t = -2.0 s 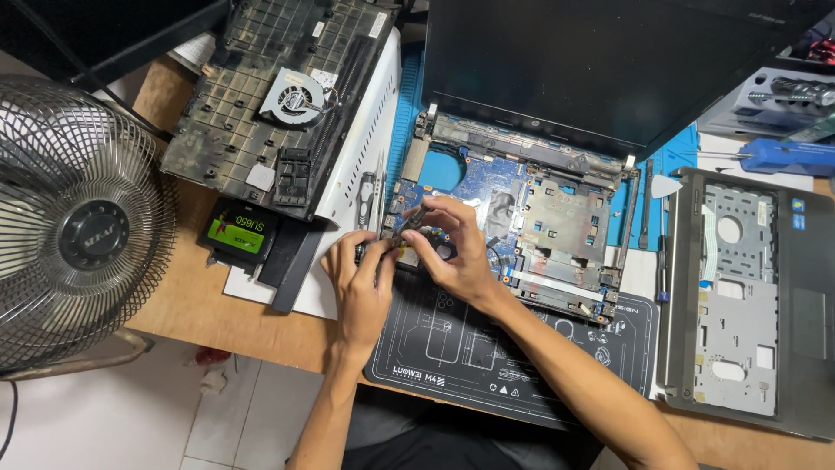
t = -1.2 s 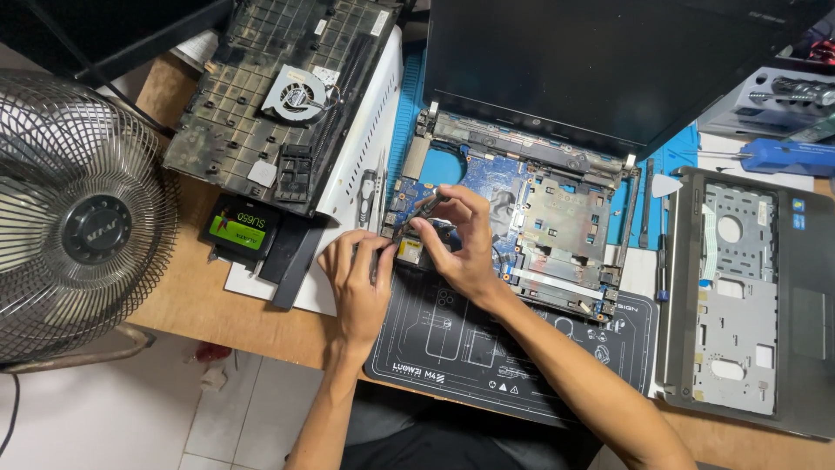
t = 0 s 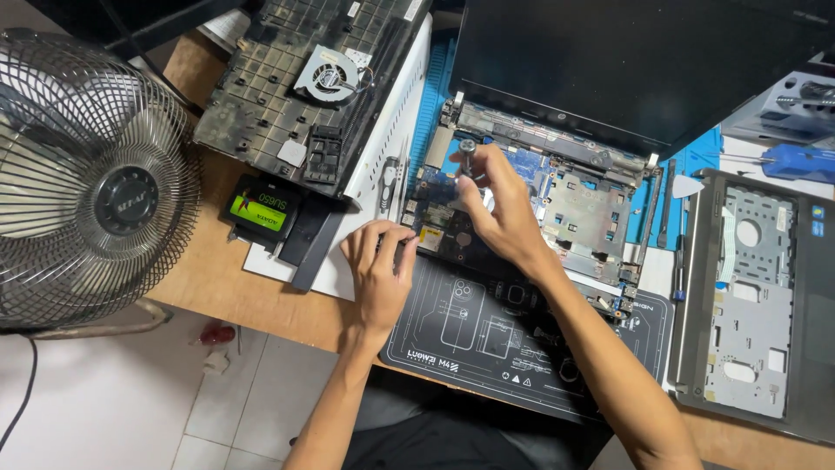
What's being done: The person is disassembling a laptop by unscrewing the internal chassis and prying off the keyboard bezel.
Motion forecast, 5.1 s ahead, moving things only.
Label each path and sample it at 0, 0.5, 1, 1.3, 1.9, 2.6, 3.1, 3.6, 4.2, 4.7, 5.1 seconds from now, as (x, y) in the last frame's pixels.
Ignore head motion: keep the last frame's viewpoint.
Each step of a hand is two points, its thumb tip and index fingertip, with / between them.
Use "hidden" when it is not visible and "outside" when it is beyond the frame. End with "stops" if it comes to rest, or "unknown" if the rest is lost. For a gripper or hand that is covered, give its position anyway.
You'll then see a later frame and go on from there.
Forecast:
precision screwdriver with silver cap: (466, 162) (445, 213) (445, 210) (447, 207) (448, 192) (455, 189) (474, 180) (487, 183) (509, 171) (603, 139) (617, 129)
left hand: (416, 237)/(413, 239) (425, 242)/(421, 242) (434, 249)/(429, 246) (439, 253)/(433, 250) (442, 258)/(437, 256) (441, 258)/(439, 257) (441, 255)/(438, 253) (444, 253)/(439, 252) (448, 255)/(441, 253) (474, 224)/(474, 217) (513, 146)/(513, 143)
right hand: (460, 178)/(455, 165) (445, 229)/(443, 206) (443, 230)/(445, 207) (445, 227)/(446, 209) (441, 212)/(446, 207) (440, 211)/(448, 210) (459, 197)/(468, 204) (476, 197)/(486, 200) (495, 175)/(502, 186) (595, 147)/(596, 165) (608, 139)/(613, 158)

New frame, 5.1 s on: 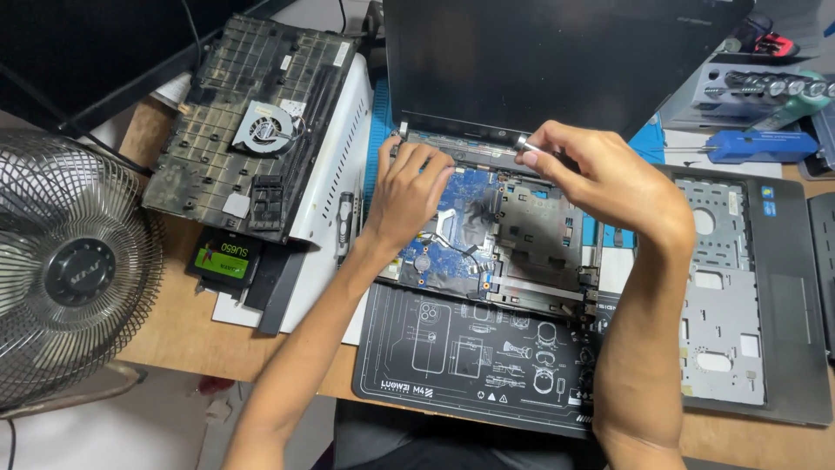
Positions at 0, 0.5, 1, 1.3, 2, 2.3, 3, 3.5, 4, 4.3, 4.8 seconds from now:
precision screwdriver with silver cap: (532, 148) (472, 140) (452, 146) (453, 144) (449, 145) (446, 148) (456, 144) (402, 156) (368, 184) (370, 183) (363, 190)
left hand: (451, 171)/(450, 168) (443, 180)/(439, 180) (443, 184)/(442, 180) (444, 185)/(445, 182) (445, 185)/(446, 182) (445, 186)/(446, 183) (447, 187)/(445, 182) (371, 140)/(392, 153) (335, 130)/(384, 145) (351, 148)/(391, 143) (368, 171)/(399, 143)
right hand: (525, 158)/(535, 174) (472, 161)/(474, 156) (441, 151)/(441, 136) (442, 149)/(443, 134) (436, 154)/(437, 139) (434, 156)/(438, 140) (440, 146)/(452, 133) (390, 170)/(400, 158) (359, 195)/(364, 184) stops

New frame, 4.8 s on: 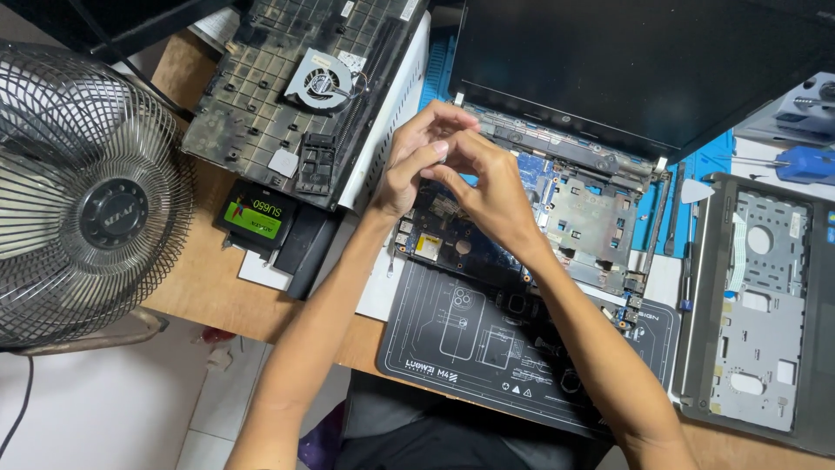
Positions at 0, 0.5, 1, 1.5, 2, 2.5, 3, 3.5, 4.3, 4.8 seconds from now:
right hand: (422, 169)/(432, 163) (413, 182)/(442, 166) (411, 179)/(440, 169) (416, 183)/(428, 166) (426, 185)/(428, 164) stops

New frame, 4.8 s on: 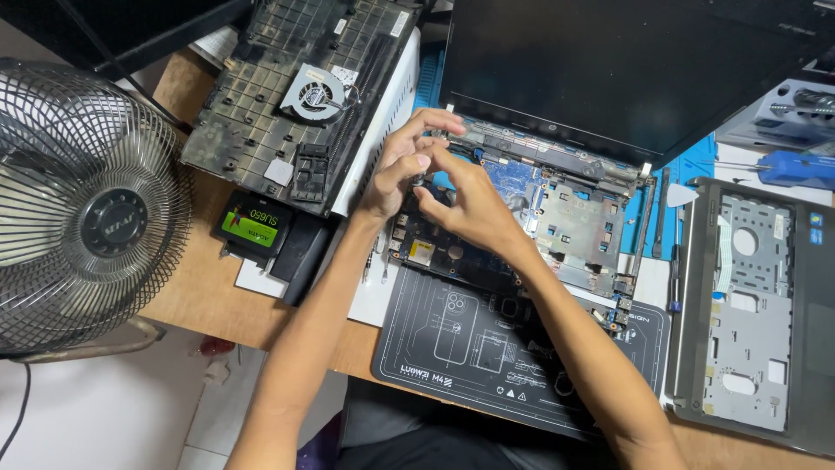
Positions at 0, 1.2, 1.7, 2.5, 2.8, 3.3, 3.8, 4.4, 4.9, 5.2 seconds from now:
precision screwdriver with silver cap: (417, 180) (416, 181) (418, 181) (426, 155) (472, 119) (516, 101) (514, 103) stops
left hand: (430, 163)/(466, 131) (427, 162)/(462, 130) (429, 161)/(462, 128) (414, 130)/(447, 113) (422, 121)/(450, 116) (455, 142)/(463, 128) (457, 144)/(462, 140) stops
right hand: (413, 191)/(413, 170) (414, 193)/(416, 173) (412, 193)/(419, 176) (425, 175)/(421, 150) (459, 138)/(470, 109) (511, 106)/(537, 90) (506, 106)/(533, 92) (504, 108)/(532, 93) stops

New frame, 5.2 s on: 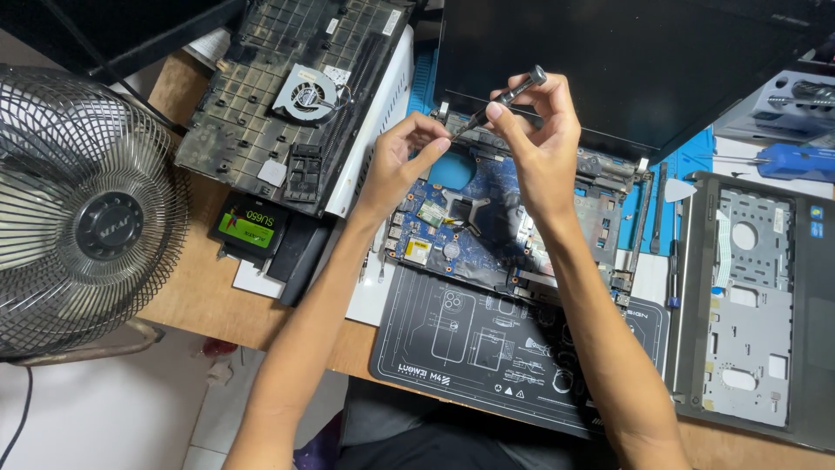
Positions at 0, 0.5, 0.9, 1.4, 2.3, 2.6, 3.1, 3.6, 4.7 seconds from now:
precision screwdriver with silver cap: (500, 102) (496, 106) (488, 111) (481, 112) (479, 113) (474, 115) (476, 114) (495, 118) (534, 279)
left hand: (447, 142)/(449, 140) (446, 144)/(448, 139) (446, 142)/(447, 140) (447, 145)/(449, 145) (448, 145)/(454, 145) (450, 144)/(453, 146) (448, 142)/(449, 146) (449, 139)/(458, 146) (477, 199)/(474, 196)
right hand: (491, 106)/(516, 90) (487, 107)/(512, 95) (476, 115)/(501, 104) (466, 122)/(490, 108) (462, 124)/(485, 111) (456, 128)/(472, 112) (459, 127)/(475, 109) (480, 131)/(494, 115) (532, 272)/(533, 266)

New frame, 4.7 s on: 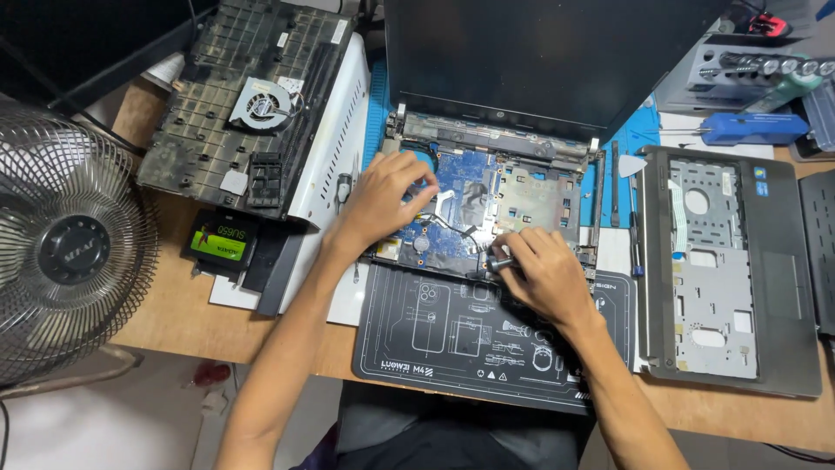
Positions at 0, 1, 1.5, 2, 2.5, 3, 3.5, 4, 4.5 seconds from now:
precision screwdriver with silver cap: (502, 264) (527, 270) (528, 270) (525, 279) (526, 278) (529, 280) (540, 282) (642, 223) (658, 279)
left hand: (437, 191)/(433, 188) (458, 246)/(498, 257) (453, 253)/(495, 258) (483, 261)/(486, 258) (490, 264)/(488, 252) (490, 264)/(490, 253) (494, 259)/(487, 257) (499, 255)/(494, 249) (522, 289)/(535, 270)
right hand: (500, 257)/(500, 251) (520, 258)/(525, 259) (516, 256)/(526, 258) (514, 262)/(527, 268) (512, 262)/(524, 265) (515, 263)/(527, 268) (525, 259)/(534, 264) (623, 230)/(618, 223) (642, 280)/(700, 277)

